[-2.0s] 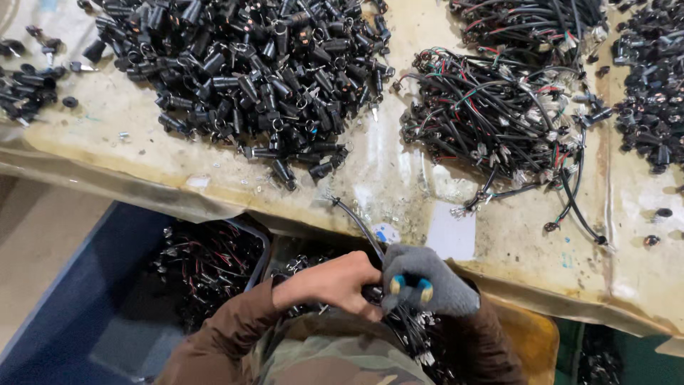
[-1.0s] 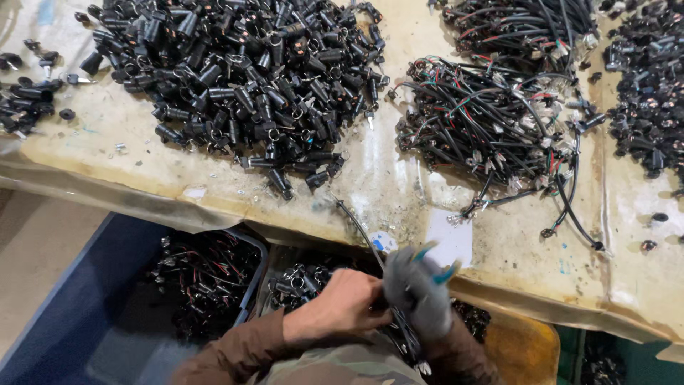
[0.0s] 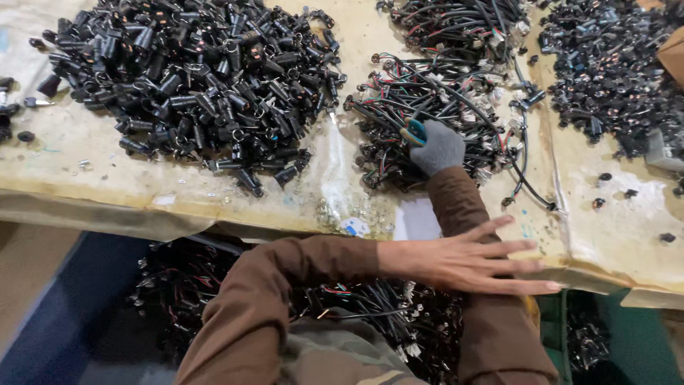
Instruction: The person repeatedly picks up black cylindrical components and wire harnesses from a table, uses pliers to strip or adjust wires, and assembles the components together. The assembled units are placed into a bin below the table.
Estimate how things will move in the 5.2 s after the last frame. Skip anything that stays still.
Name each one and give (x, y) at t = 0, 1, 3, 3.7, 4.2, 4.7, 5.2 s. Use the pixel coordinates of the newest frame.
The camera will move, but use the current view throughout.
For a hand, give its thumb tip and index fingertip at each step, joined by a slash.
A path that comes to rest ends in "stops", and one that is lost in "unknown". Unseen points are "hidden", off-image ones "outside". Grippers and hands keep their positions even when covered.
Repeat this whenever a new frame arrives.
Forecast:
blue and yellow handled pliers: (414, 133) (415, 166) (471, 180) (376, 217) (412, 236) (379, 259) (432, 257)
bunch of black wire harnesses: (427, 126) (428, 138) (412, 123) stops
black wire harness: hidden hidden (399, 103) (415, 172) (406, 182) (375, 180) (360, 221)
black cylindrical lock barrel: hidden hidden hidden (339, 211) (341, 236) (352, 262) (353, 274)
left hand: (494, 287)/(549, 296) (365, 98)/(368, 85) (322, 159)/(305, 147) (330, 203)/(343, 202) (341, 229)/(350, 230) (358, 275)/(349, 258) (367, 280)/(366, 259)
right hand: (409, 140)/(422, 137) (409, 166)/(422, 160) (419, 138)/(427, 141) (366, 224)/(370, 212) (381, 234)/(382, 227) (379, 267)/(366, 248) (403, 261)/(401, 257)

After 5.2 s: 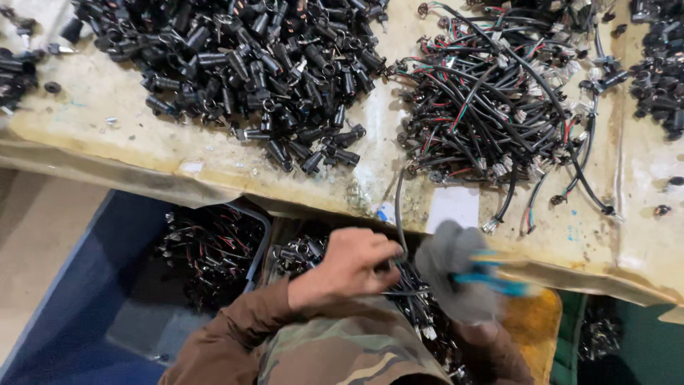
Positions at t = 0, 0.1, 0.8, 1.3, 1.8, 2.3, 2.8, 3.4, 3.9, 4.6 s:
blue and yellow handled pliers: (483, 275) (488, 278) (510, 301) (462, 285) (403, 288) (401, 271) (433, 292) (415, 323) (420, 324) (536, 337)
black wire harness: (399, 214) (401, 219) (420, 235) (413, 222) (408, 212) (402, 208) (395, 209) (407, 200) (389, 218) (409, 247)
black cylindrical lock barrel: (383, 266) (394, 284) (399, 302) (387, 278) (372, 281) (373, 273) (385, 269) (387, 281) (386, 292) (400, 302)
left hand: (396, 274)/(398, 253) (404, 292)/(407, 269) (408, 313)/(414, 288) (401, 288)/(398, 269) (377, 299)/(377, 280) (383, 284)/(377, 271) (388, 288)/(395, 260) (376, 292)/(371, 268) (377, 297)/(377, 277) (406, 308)/(396, 288)
right hand: (448, 276)/(444, 266) (499, 291)/(465, 281) (501, 316)/(471, 313) (419, 283)/(427, 274) (391, 289)/(391, 273) (388, 268)/(393, 259) (395, 291)/(404, 272) (407, 307)/(399, 291) (408, 313)/(401, 299) (397, 295)/(412, 288)

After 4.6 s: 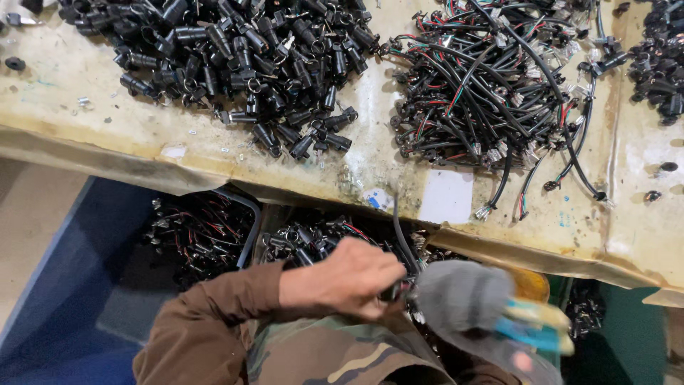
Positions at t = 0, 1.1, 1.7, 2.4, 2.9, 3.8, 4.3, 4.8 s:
blue and yellow handled pliers: (526, 324) (447, 169) (388, 171) (454, 244) (414, 225) (496, 282) (419, 145) (535, 130)
black wire harness: (400, 235) (381, 276) (366, 276) hidden hidden hidden hidden hidden
black wire harness: hidden hidden (489, 168) (481, 147) (412, 151) (404, 217) (390, 265) (383, 263)
black cylindrical lock barrel: hidden hidden (345, 119) (372, 222) (373, 232) (389, 285) hidden hidden
left hand: (396, 297)/(386, 277) (329, 288)/(349, 261) (341, 132)/(332, 115) (386, 241)/(385, 222) (381, 250)/(367, 225) (401, 295)/(387, 278) (325, 280)/(329, 271) (335, 285)/(345, 258)
right hand: (388, 285)/(403, 277) (440, 164)/(448, 151) (388, 177)/(393, 157) (409, 222)/(413, 212) (382, 234)/(388, 215) (482, 290)/(454, 292) (412, 142)/(420, 137) (508, 132)/(497, 130)

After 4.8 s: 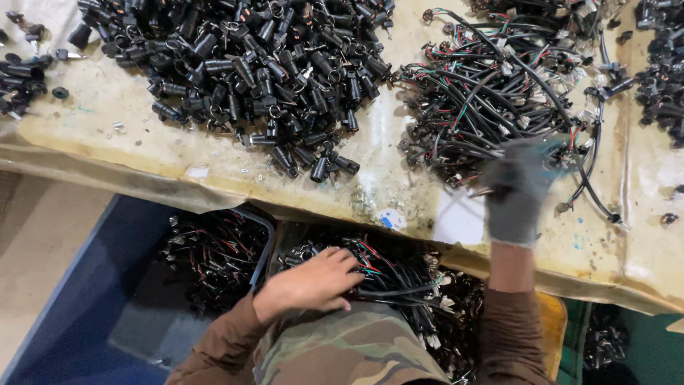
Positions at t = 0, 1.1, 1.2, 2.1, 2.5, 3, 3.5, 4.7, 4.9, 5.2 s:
blue and yellow handled pliers: (543, 155) (406, 201) (412, 197) (408, 231) (473, 275) (608, 330) (476, 185) (401, 198) (407, 201) (412, 272)
black wire harness: (470, 195) (464, 151) (463, 151) (433, 179) (475, 204) hidden hidden hidden hidden hidden
black cylindrical lock barrel: hidden (376, 241) (369, 237) (355, 227) (351, 225) (305, 232) (318, 222) (372, 246) (375, 243) (376, 267)
black wire harness: hidden hidden hidden hidden hidden hidden hidden (391, 143) (396, 147) (389, 195)
left hand: (348, 305)/(358, 277) (395, 247)/(374, 226) (392, 246)/(376, 227) (379, 223)/(373, 216) (375, 227)/(375, 223) (298, 224)/(308, 229) (332, 225)/(330, 221) (382, 258)/(386, 241) (386, 259)/(390, 242) (386, 287)/(384, 267)
right hand: (516, 156)/(506, 155) (400, 207)/(403, 193) (400, 207)/(404, 194) (386, 225)/(389, 215) (446, 238)/(459, 238) (518, 236)/(533, 234) (465, 173)/(471, 161) (398, 208)/(400, 193) (395, 207)/(404, 197) (402, 280)/(400, 263)

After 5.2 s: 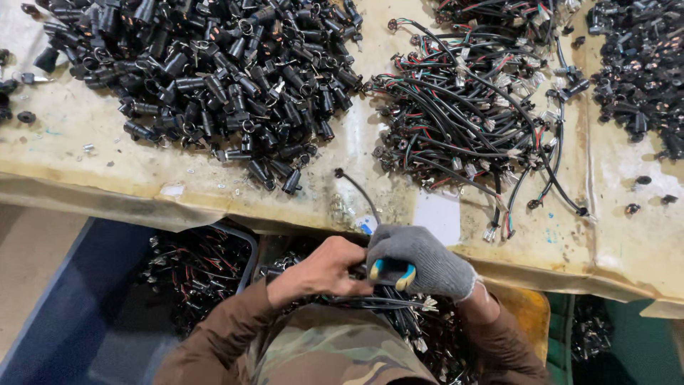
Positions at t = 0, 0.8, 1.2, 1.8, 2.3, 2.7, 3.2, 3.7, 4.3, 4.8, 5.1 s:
blue and yellow handled pliers: (391, 274) (474, 271) (466, 302) (552, 115) (436, 174) (540, 129) (451, 164) (567, 120) (537, 134) (505, 150) (519, 191)
black cylindrical lock barrel: (359, 271) (384, 303) (379, 303) hidden hidden hidden hidden hidden hidden hidden hidden
black wire harness: (366, 199) (380, 229) (378, 233) (384, 280) (380, 275) stops
long curved black wire harness: (557, 185) (557, 185) (557, 185) (557, 185) (557, 185) (545, 161) (448, 181) (426, 198) stops
black wire harness: (560, 145) (560, 145) (560, 145) (560, 145) (560, 145) (560, 145) (560, 145) (549, 177) (510, 162) (465, 144) hidden
left hand: (369, 290)/(366, 270) (389, 318)/(396, 289) (392, 314)/(383, 297) (328, 309)/(348, 287) (338, 313)/(351, 287) (337, 309)/(349, 284) (342, 307)/(351, 283) (339, 309)/(348, 284) (335, 309)/(345, 284) stops
right hand: (382, 282)/(379, 265) (493, 282)/(452, 279) (459, 311)/(432, 303) (544, 119)/(563, 120) (419, 176)/(430, 172) (538, 133)/(554, 134) (435, 165)/(455, 154) (555, 127)/(579, 133) (648, 104)/(651, 114) (482, 146)/(481, 156) (499, 189)/(521, 205)

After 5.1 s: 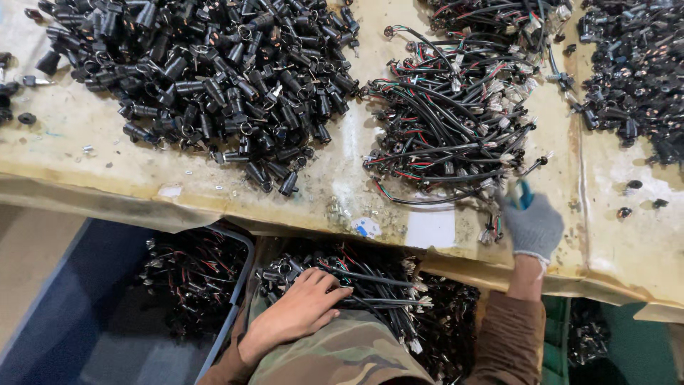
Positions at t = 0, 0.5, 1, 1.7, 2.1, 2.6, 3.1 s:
blue and yellow handled pliers: (519, 195) (572, 209) (464, 187) (501, 195) (376, 210) (385, 205) (414, 269)
black wire harness: (526, 173) (555, 204) (466, 178) hidden hidden hidden hidden
black cylindrical lock barrel: hidden hidden hidden (330, 151) (326, 145) (353, 237) (350, 244)
black wire harness: hidden hidden hidden (435, 182) (438, 202) (449, 200) (442, 214)
left hand: (337, 315)/(348, 292) (312, 218)/(319, 197) (356, 111)/(361, 99) (331, 187)/(335, 181) (347, 146)/(327, 136) (367, 252)/(368, 232) (345, 244)/(358, 242)
right hand: (499, 193)/(521, 208) (542, 200)/(554, 203) (439, 183)/(445, 189) (474, 175)/(481, 179) (374, 223)/(380, 195) (379, 214)/(384, 199) (384, 256)/(394, 249)

